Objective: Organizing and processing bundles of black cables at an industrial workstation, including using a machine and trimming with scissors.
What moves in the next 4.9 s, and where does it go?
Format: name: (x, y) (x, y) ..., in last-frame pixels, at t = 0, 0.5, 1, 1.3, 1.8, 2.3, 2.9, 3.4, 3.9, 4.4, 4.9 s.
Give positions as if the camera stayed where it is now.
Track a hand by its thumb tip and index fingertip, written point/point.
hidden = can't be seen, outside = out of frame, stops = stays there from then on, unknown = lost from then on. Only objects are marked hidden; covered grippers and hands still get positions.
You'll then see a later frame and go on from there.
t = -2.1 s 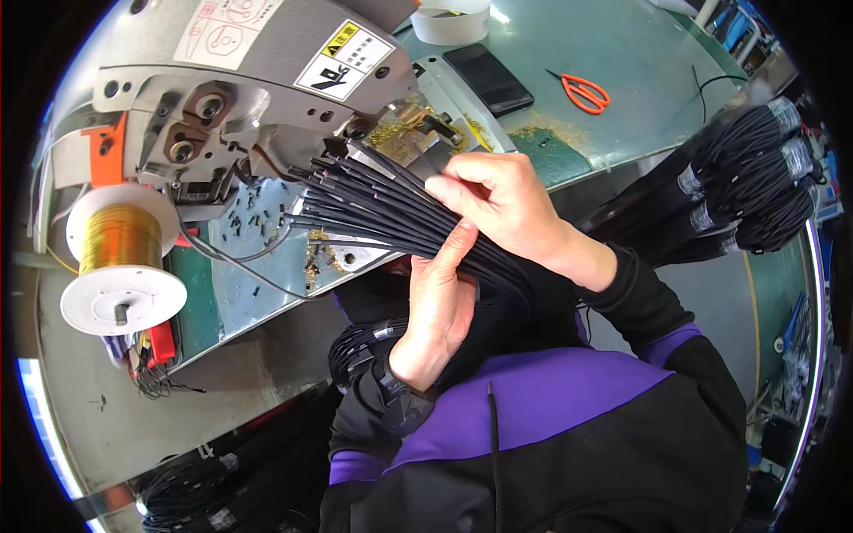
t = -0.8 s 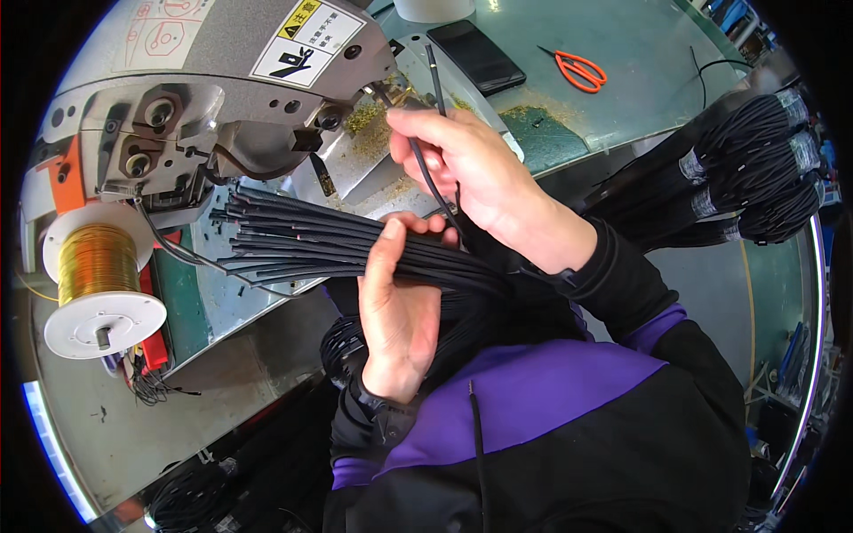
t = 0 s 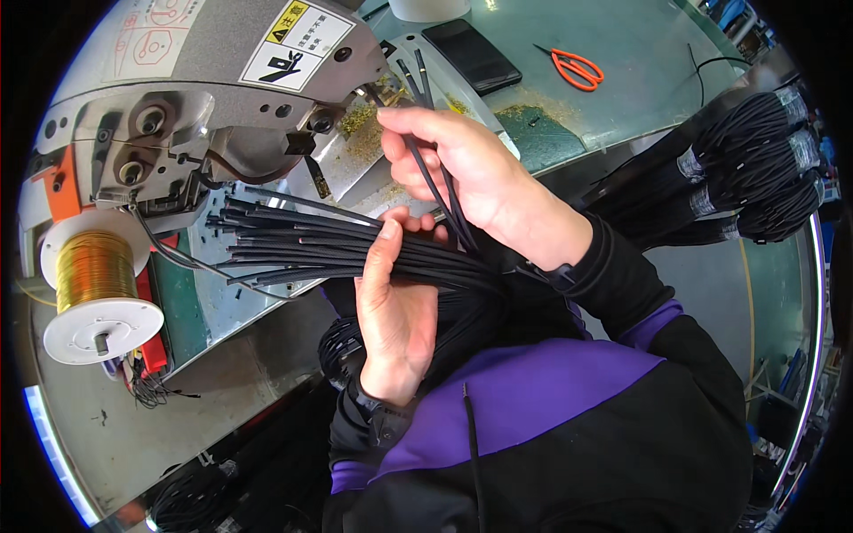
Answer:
bundle of black cables: (380, 253) (386, 255) (377, 241) (380, 249) (382, 243) (377, 251) (362, 240) (350, 247) (360, 277) (322, 304) (305, 336)
orange-handled scissors: (570, 67) (570, 67) (570, 67) (570, 67) (570, 67) (570, 67) (570, 67) (570, 67) (565, 64) (460, 235) (368, 290)
left hand: (387, 227)/(401, 215) (419, 223)/(425, 214) (414, 221)/(413, 208) (398, 221)/(401, 208) (418, 219)/(418, 205) (391, 219)/(396, 208) (397, 213)/(400, 197) (372, 216)/(370, 208) (342, 242)/(348, 231) (336, 269)/(332, 261) (331, 306)/(331, 300)
right hand: (384, 121)/(389, 168) (400, 146)/(411, 192) (383, 173)/(399, 209) (394, 129)/(398, 173) (396, 174)/(405, 201) (391, 115)/(391, 158) (429, 228)/(442, 269) (481, 178)/(474, 192) (571, 64)/(582, 58) (464, 250)/(467, 202) (385, 308)/(391, 256)

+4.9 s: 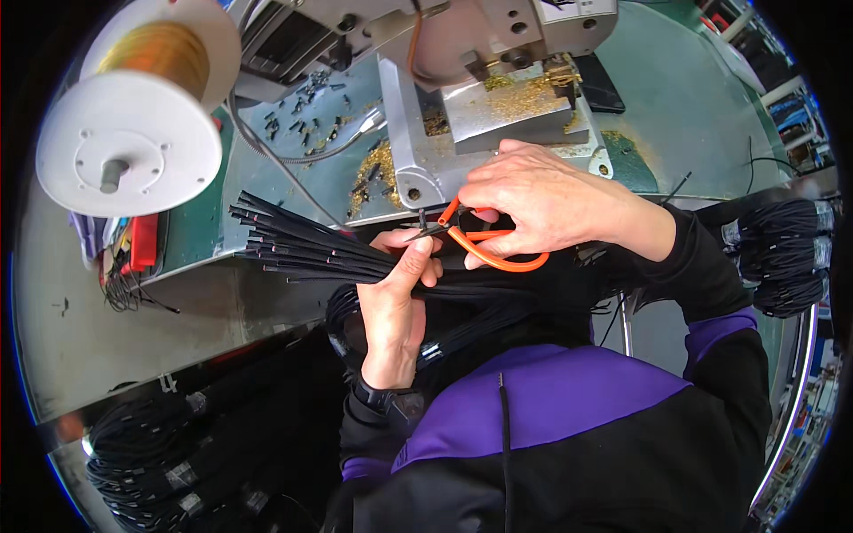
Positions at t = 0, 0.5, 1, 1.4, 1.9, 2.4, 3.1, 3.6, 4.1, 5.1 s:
bundle of black cables: (373, 265) (350, 343) (358, 309) (476, 226) (450, 198) (450, 221) (450, 240) (488, 298) (487, 257) (509, 202)
orange-handled scissors: (477, 236) (411, 302) (594, 212) (676, 136) (671, 129) stops
left hand: (421, 242)/(418, 236) (369, 316)/(370, 311) (401, 282)/(405, 270) (535, 230)/(533, 224) (485, 162)/(492, 164) (429, 162)/(458, 174) (443, 159)/(471, 172) (558, 320)/(539, 303) (547, 278)/(543, 272) (559, 209)/(558, 204)
right hand: (481, 262)/(504, 213) (421, 297)/(435, 271) (584, 220)/(585, 197) (676, 134)/(676, 128) (565, 171)/(570, 206) (562, 97)/(560, 147) (532, 294)/(537, 255) (497, 351)/(493, 344) (509, 346)/(494, 341) (572, 270)/(556, 248)

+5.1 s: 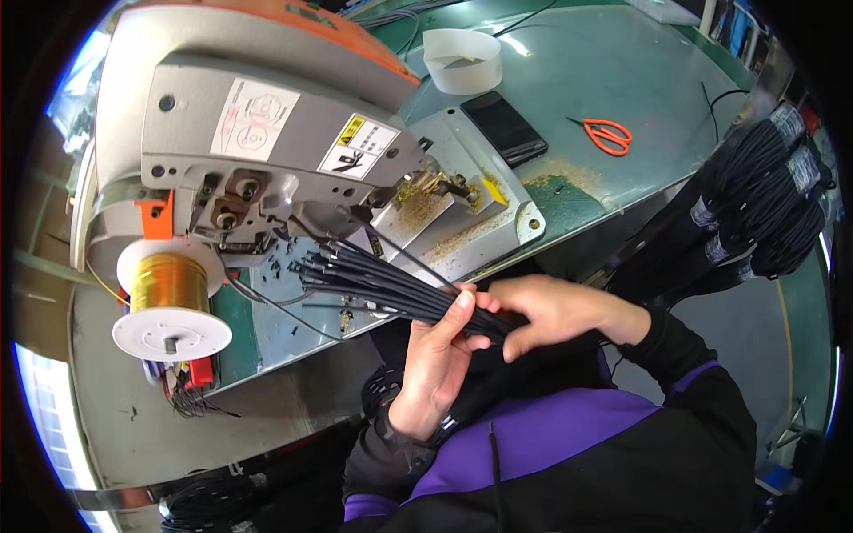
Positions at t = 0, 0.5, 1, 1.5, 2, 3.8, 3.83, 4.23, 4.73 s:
left hand: (465, 296)/(473, 287) (484, 298)/(493, 289) (439, 297)/(449, 283) (428, 294)/(440, 282) (453, 279)/(457, 270) (444, 281)/(452, 280) (439, 282)/(448, 281) (462, 277)/(466, 279) (444, 274)/(447, 266)
right hand: (496, 340)/(492, 320) (450, 220)/(458, 254) (438, 222)/(460, 266) (432, 206)/(452, 245) (433, 223)/(440, 255) (452, 207)/(455, 243) (448, 203)/(450, 238) (439, 223)/(446, 257) (430, 204)/(431, 229)

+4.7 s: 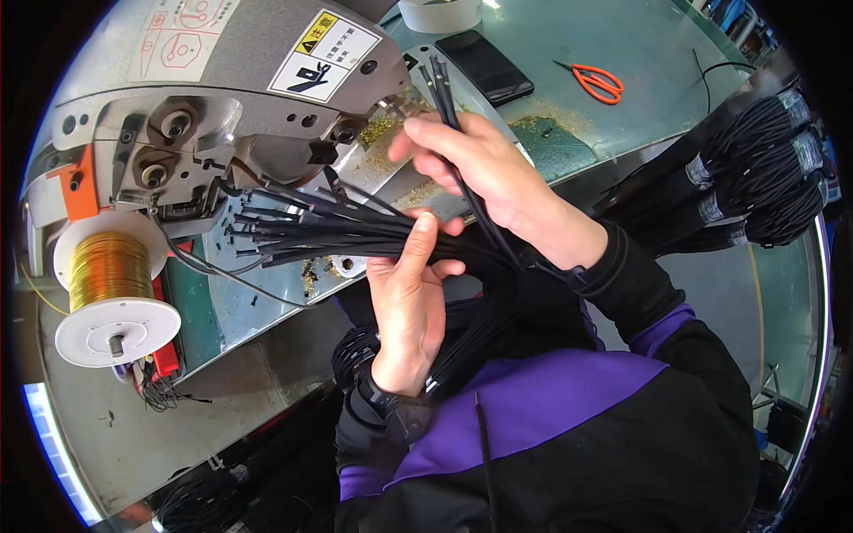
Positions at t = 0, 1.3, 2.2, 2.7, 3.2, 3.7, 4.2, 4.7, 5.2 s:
bundle of black cables: (397, 239) (389, 240) (381, 243) (409, 261) (394, 242) (402, 260) (380, 254) (380, 260) (381, 261)
left hand: (423, 221)/(425, 210) (415, 224)/(414, 213) (407, 225)/(414, 220) (441, 233)/(451, 229) (420, 221)/(428, 217) (433, 236)/(439, 238) (391, 235)/(396, 231) (397, 226)/(402, 219) (418, 234)/(420, 230)
right hand: (406, 136)/(406, 166) (418, 157)/(426, 190) (405, 122)/(410, 158) (424, 173)/(435, 210) (411, 159)/(417, 189) (437, 175)/(449, 206) (425, 135)/(426, 168) (470, 224)/(474, 238) (448, 245)/(448, 237)

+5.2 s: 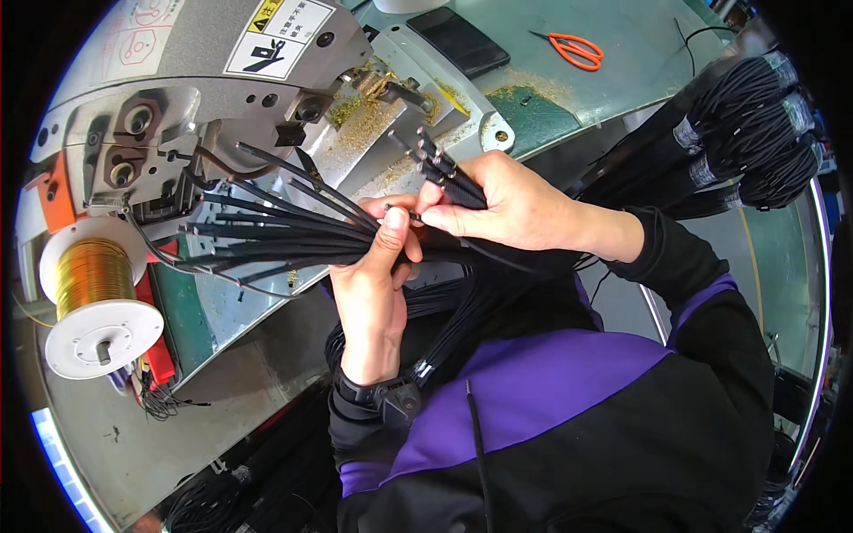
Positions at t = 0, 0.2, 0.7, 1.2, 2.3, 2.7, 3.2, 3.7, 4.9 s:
bundle of black cables: (367, 245) (371, 256) (375, 259) (383, 276) (361, 246) (391, 239) (405, 261) (363, 244) (375, 257)
left hand: (402, 213)/(404, 210) (411, 220)/(413, 218) (420, 239)/(425, 234) (417, 253)/(415, 246) (366, 223)/(378, 213) (418, 207)/(429, 196) (449, 228)/(460, 242) (378, 223)/(394, 219) (412, 221)/(419, 214)
right hand: (435, 223)/(434, 216) (433, 226)/(428, 209) (437, 246)/(447, 255) (441, 270)/(456, 304) (387, 115)/(382, 143) (415, 154)/(419, 176) (412, 157)/(422, 184) (379, 90)/(378, 128) (433, 231)/(432, 221)

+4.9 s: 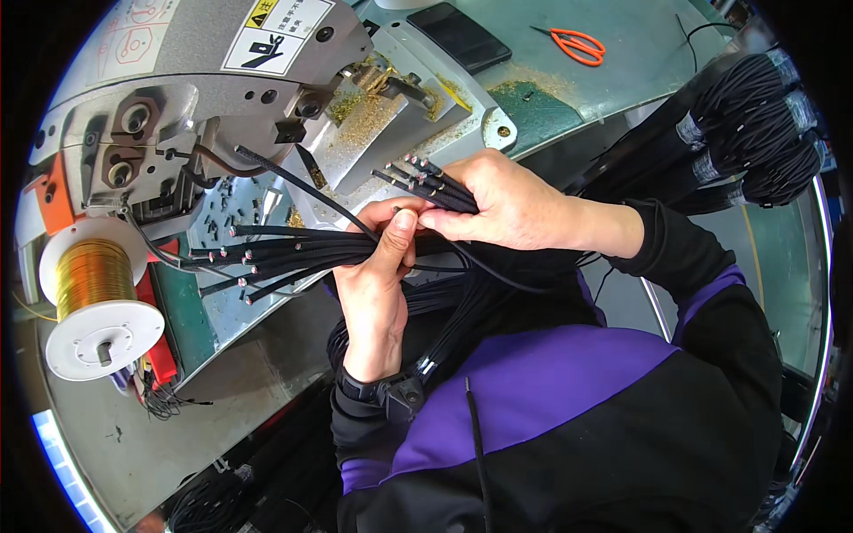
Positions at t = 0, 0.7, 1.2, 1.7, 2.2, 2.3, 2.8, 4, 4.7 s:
bundle of black cables: (371, 249) (358, 250) (342, 245) (390, 242) (366, 253) (362, 240) (397, 246) (389, 224) (396, 244)
left hand: (408, 213)/(416, 205) (380, 215)/(390, 214) (347, 228)/(355, 215) (426, 214)/(427, 205) (382, 220)/(413, 220) (376, 217)/(402, 211) (438, 212)/(441, 206) (412, 205)/(421, 193) (428, 211)/(437, 203)
right hand: (430, 222)/(429, 212) (437, 233)/(455, 262) (392, 91)/(391, 132) (394, 153)/(391, 168) (394, 102)/(392, 135) (389, 92)/(383, 125) (401, 149)/(405, 176) (407, 106)/(411, 137) (401, 143)/(411, 167)

